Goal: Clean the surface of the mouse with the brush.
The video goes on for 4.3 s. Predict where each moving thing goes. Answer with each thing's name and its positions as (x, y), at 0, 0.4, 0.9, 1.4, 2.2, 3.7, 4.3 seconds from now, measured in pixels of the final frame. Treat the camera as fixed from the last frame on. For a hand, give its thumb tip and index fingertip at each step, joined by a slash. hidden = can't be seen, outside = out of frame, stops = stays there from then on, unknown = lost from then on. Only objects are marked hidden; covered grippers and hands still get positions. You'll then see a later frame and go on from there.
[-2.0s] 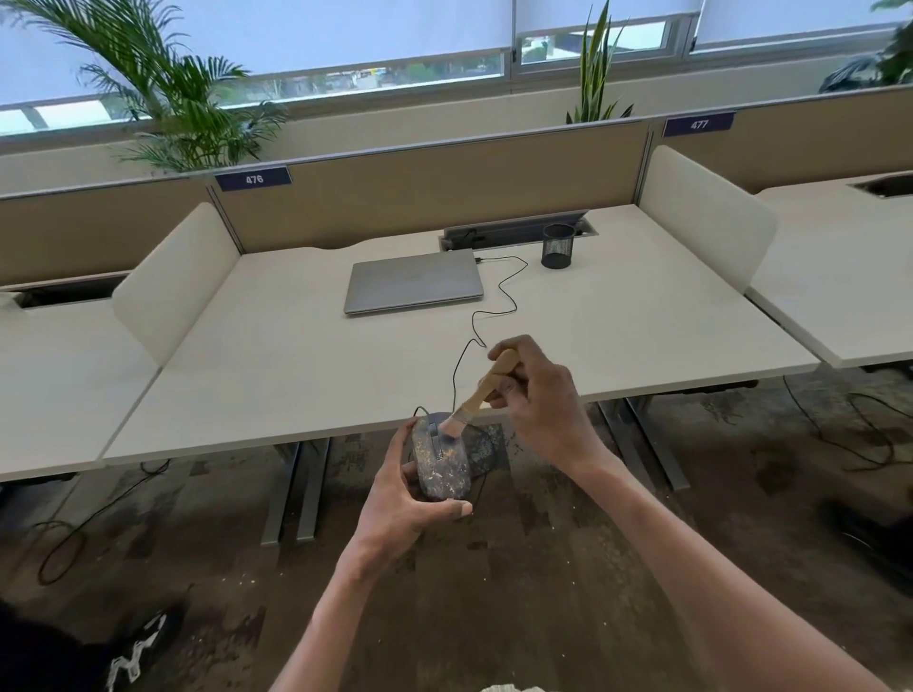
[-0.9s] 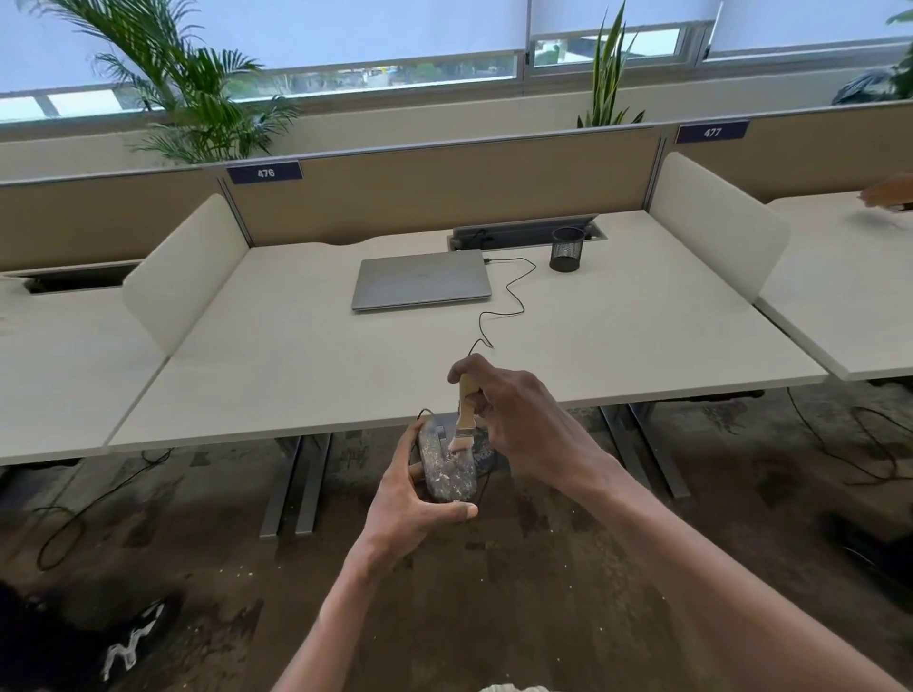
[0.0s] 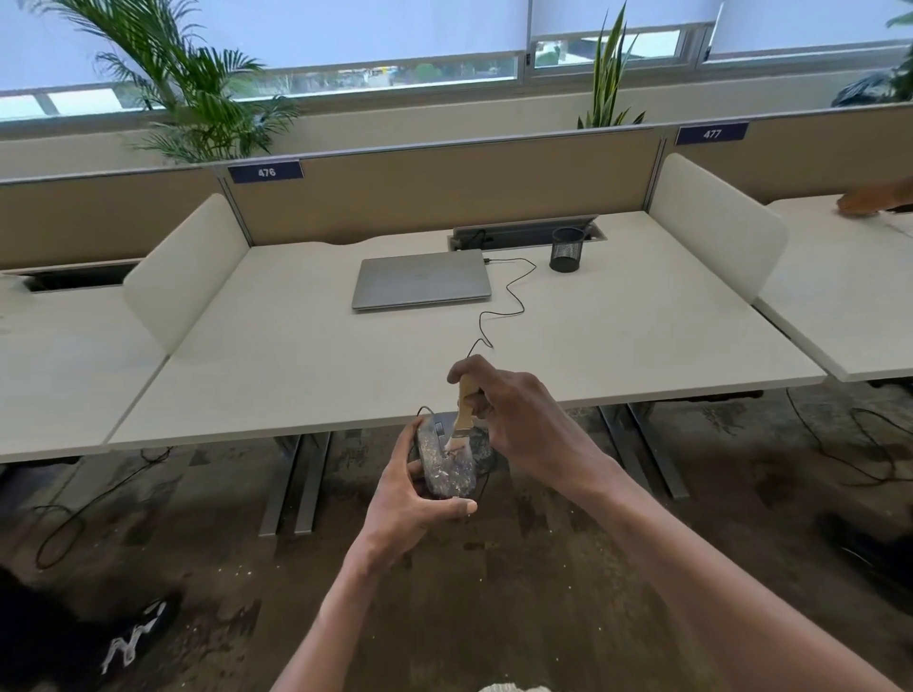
small wooden-handled brush: (464, 414) (468, 409) (475, 407) (487, 409) (469, 403) (458, 411) (461, 409)
right hand: (479, 408)/(455, 375) (491, 399)/(465, 366) (497, 399)/(479, 368) (506, 402)/(490, 375) (490, 401)/(470, 380) (484, 403)/(455, 396) (489, 402)/(459, 393)

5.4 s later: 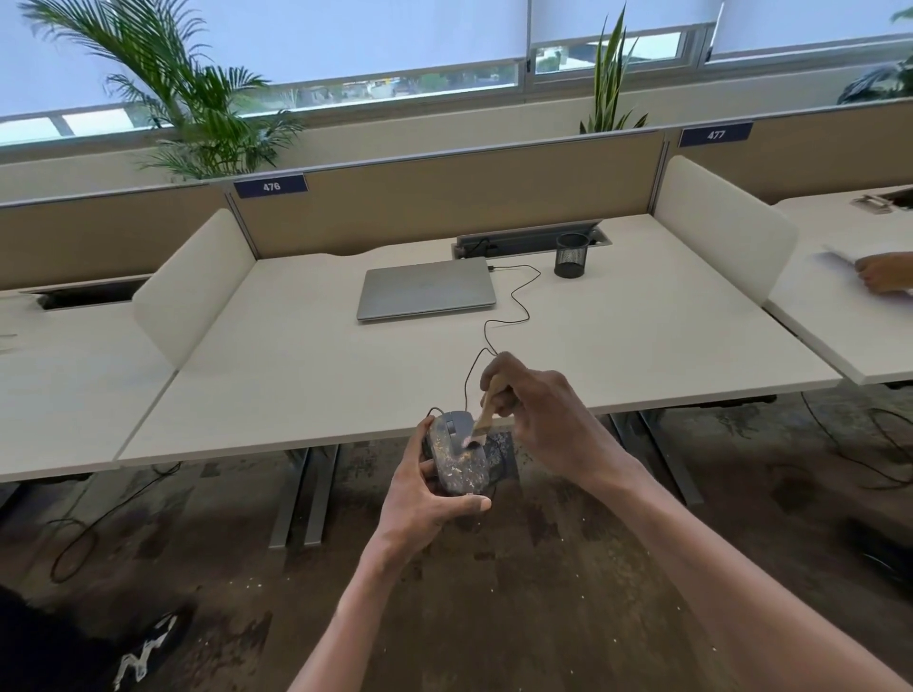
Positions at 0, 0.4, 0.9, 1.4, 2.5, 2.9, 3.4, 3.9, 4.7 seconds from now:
small wooden-handled brush: (485, 415) (494, 409) (510, 411) (518, 424) (518, 416) (504, 420) (487, 423) (492, 414) (502, 417)
right hand: (513, 397)/(490, 383) (532, 394)/(503, 382) (542, 396)/(528, 386) (554, 414)/(541, 401) (544, 403)/(544, 381) (527, 408)/(521, 381) (512, 411)/(495, 382) (516, 404)/(500, 379) (526, 404)/(512, 383)

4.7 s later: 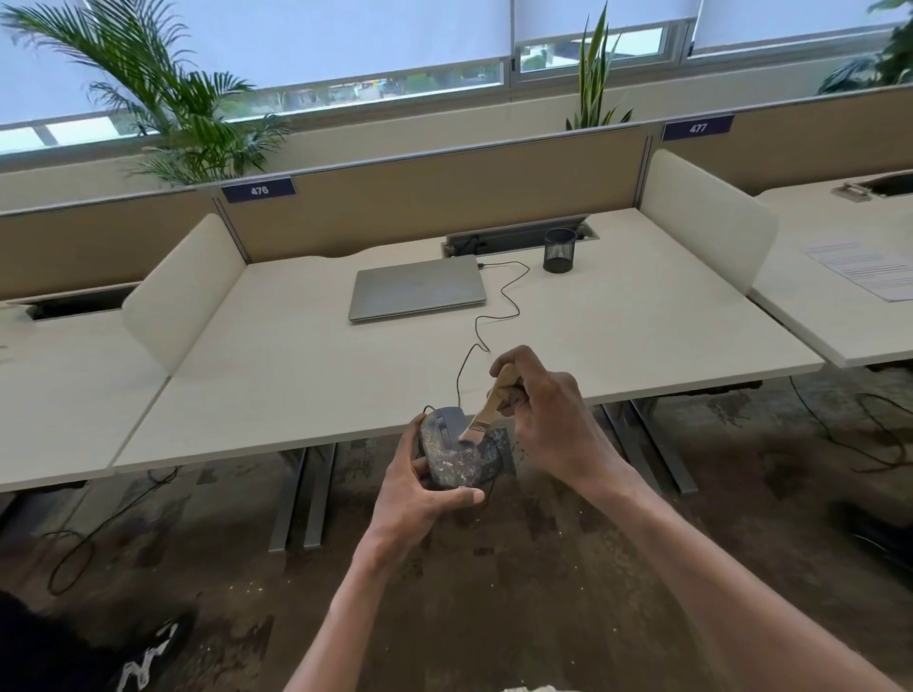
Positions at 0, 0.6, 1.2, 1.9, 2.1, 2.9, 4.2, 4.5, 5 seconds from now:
small wooden-handled brush: (489, 407) (491, 413) (504, 397) (514, 384) (513, 403) (526, 374) (486, 363) (478, 394) (484, 406)
right hand: (513, 393)/(497, 372) (513, 405)/(498, 382) (531, 383)/(526, 368) (536, 379)/(543, 366) (539, 395)/(539, 382) (556, 364)/(553, 352) (512, 342)/(493, 336) (506, 370)/(478, 363) (513, 389)/(483, 379)

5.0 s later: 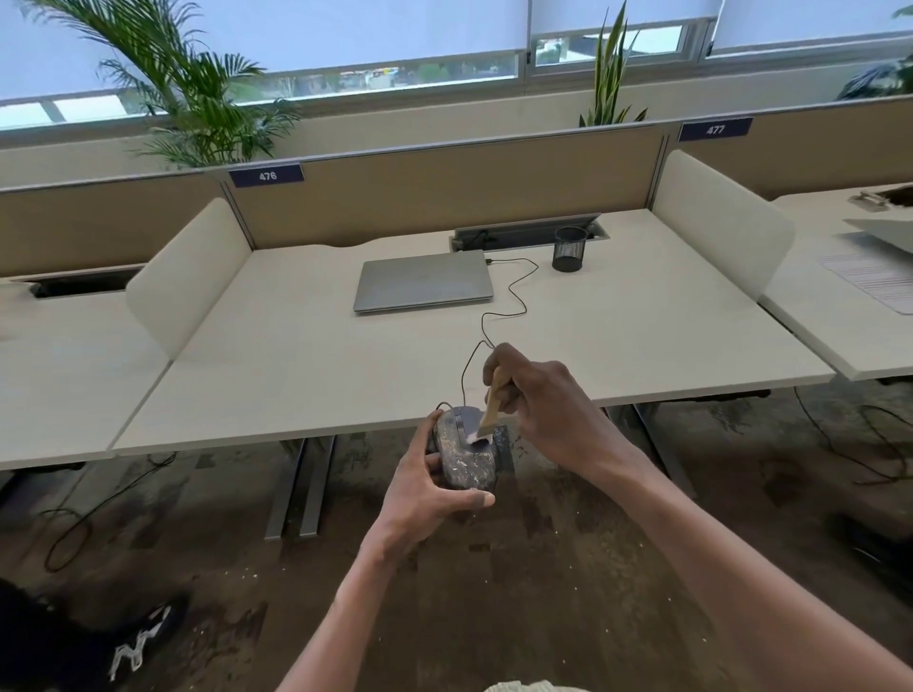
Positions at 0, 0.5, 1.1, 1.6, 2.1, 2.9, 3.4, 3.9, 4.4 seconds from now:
small wooden-handled brush: (492, 407) (502, 406) (508, 409) (504, 403) (505, 413) (488, 418) (491, 423) (504, 425) (512, 429)
right hand: (523, 390)/(493, 379) (531, 391)/(508, 382) (540, 394)/(518, 382) (534, 391)/(520, 373) (530, 402)/(516, 382) (512, 416)/(495, 392) (513, 423)/(495, 400) (537, 420)/(513, 400) (540, 425)/(525, 407)

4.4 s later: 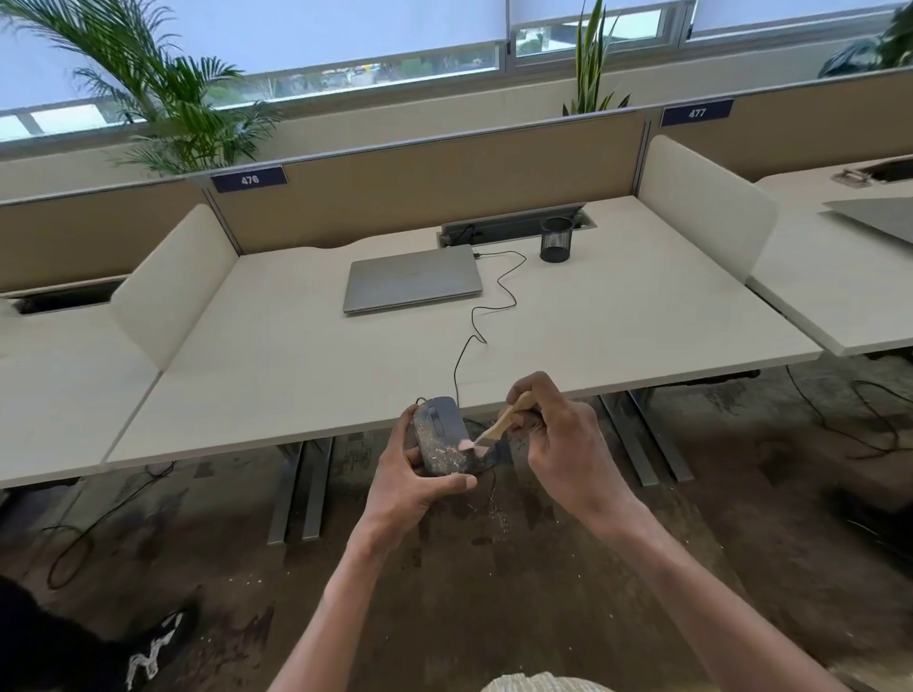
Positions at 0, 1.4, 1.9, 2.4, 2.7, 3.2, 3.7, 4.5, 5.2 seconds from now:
small wooden-handled brush: (501, 422) (492, 393) (504, 402) (505, 414) (492, 392) (513, 377) (530, 387) (536, 415) (526, 445)
left hand: (480, 488)/(422, 401) (493, 490)/(444, 406) (491, 483)/(434, 397) (482, 478)/(425, 397) (482, 475)/(422, 394) (486, 474)/(426, 392) (484, 481)/(433, 395) (484, 476)/(420, 390) (479, 471)/(419, 390)
right hand: (529, 417)/(512, 400) (507, 381)/(502, 342) (517, 385)/(507, 348) (517, 399)/(504, 371) (507, 379)/(505, 346) (534, 366)/(536, 352) (556, 380)/(558, 366) (562, 412)/(566, 394) (549, 446)/(551, 428)

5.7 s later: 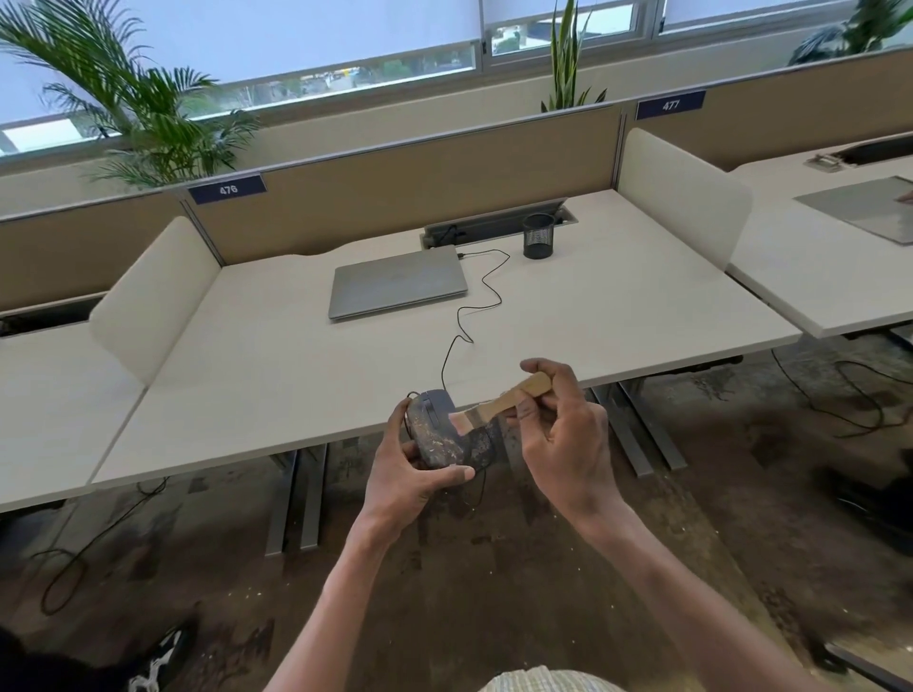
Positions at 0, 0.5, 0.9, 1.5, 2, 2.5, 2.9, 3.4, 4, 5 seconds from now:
small wooden-handled brush: (499, 404) (477, 412) (471, 405) (479, 419) (500, 424) (503, 440) (497, 398) (501, 432) (477, 407) (457, 372)
right hand: (519, 397)/(525, 362) (489, 403)/(484, 357) (480, 396)/(480, 348) (488, 410)/(486, 368) (512, 422)/(510, 382) (521, 437)/(516, 414) (519, 393)/(519, 374) (531, 423)/(514, 404) (502, 400)/(481, 379) (484, 361)/(463, 346)

